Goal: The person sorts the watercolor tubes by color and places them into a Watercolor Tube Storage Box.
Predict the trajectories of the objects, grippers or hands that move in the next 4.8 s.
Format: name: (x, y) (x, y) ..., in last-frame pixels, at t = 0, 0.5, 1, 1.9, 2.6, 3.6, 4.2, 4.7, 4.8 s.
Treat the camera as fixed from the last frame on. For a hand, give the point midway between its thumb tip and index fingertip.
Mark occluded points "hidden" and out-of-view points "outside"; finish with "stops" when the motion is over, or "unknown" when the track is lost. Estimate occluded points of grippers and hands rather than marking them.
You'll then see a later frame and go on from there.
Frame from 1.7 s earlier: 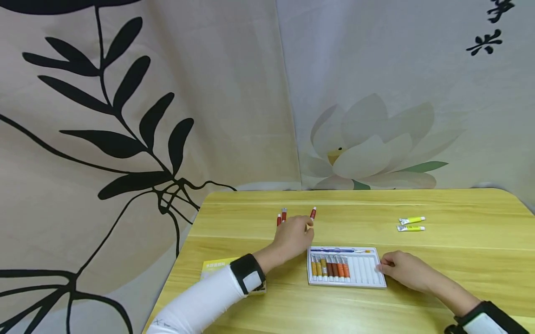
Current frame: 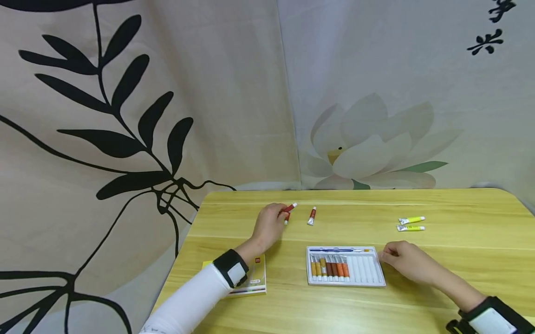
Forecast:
dark red watercolor tube: (288, 210) (329, 235) (341, 258) (355, 250) (350, 267) stops
left hand: (286, 212) (320, 235) (330, 256) (307, 259) (302, 270) (303, 271) (304, 271) (301, 267) (299, 259)
right hand: (379, 258) (360, 243) (340, 262) (353, 257) (349, 269) (350, 274) stops

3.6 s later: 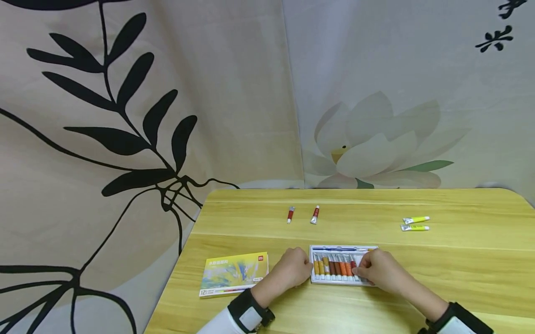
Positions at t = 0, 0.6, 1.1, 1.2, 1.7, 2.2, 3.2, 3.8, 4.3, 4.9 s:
crimson watercolor tube: (290, 214) (290, 214) (290, 214) (290, 214) (291, 213) (292, 213) (321, 214) (339, 234) (355, 239) (361, 260)
left hand: (306, 270) (307, 269) (304, 265) (302, 257) (286, 220) (286, 218) (313, 217) (332, 238) (314, 250) (305, 269)
right hand: (353, 274) (354, 273) (354, 274) (354, 273) (354, 271) (354, 270) (339, 240) (335, 236) (348, 240) (353, 260)

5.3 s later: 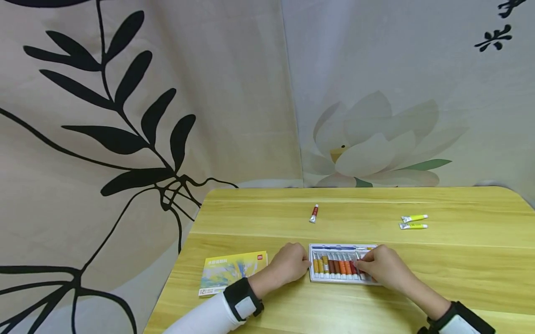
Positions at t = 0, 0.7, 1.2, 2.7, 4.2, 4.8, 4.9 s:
red watercolor tube: (314, 212) (314, 212) (314, 212) (314, 212) (315, 212) (327, 220) (332, 224)
left hand: (304, 267) (304, 267) (305, 267) (304, 266) (310, 219) (319, 224) (323, 227)
right hand: (356, 269) (357, 268) (359, 272) (358, 273) (360, 269) (356, 247) (353, 242)

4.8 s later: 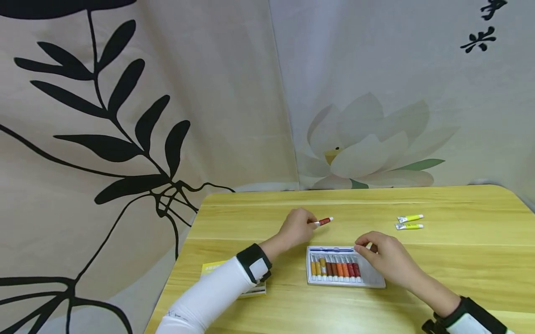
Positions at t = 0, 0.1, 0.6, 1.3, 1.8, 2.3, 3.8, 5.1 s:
red watercolor tube: (323, 222) (327, 226) (342, 246) (357, 243) (361, 253) (362, 266) stops
left hand: (315, 226) (319, 229) (332, 246) (325, 247) (298, 265) (301, 272) stops
right hand: (351, 248) (348, 243) (342, 250) (350, 246) (354, 257) (353, 268) (361, 274) (360, 276)

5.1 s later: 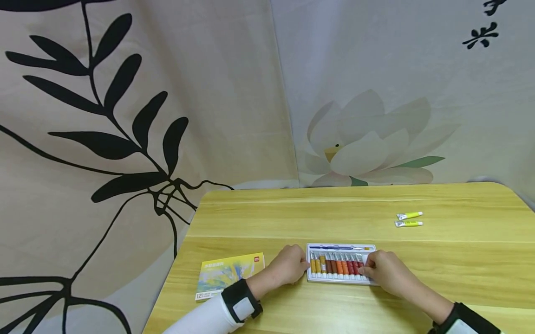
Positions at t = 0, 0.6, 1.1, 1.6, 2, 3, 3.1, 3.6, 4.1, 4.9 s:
lemon yellow watercolor tube: (410, 224) (410, 224) (407, 223) (405, 223) (409, 229) (374, 251) (372, 254) (367, 261) stops
right hand: (360, 273) (360, 266) (382, 229) (403, 227) (406, 233) (367, 254) (366, 257) (367, 267) (363, 265) (366, 271)

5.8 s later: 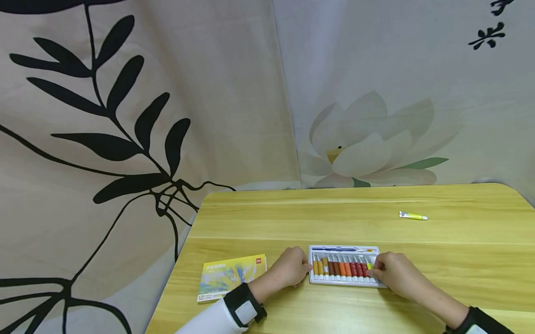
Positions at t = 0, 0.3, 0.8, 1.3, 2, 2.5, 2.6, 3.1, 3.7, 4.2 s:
yellow watercolor tube: (414, 216) (414, 216) (414, 216) (414, 216) (412, 219) (416, 220) (417, 220) (410, 221) (392, 251) (378, 267)
right hand: (368, 275) (368, 275) (370, 260) (392, 225) (407, 220) (413, 224) (414, 225) (405, 224) (383, 248) (372, 266)

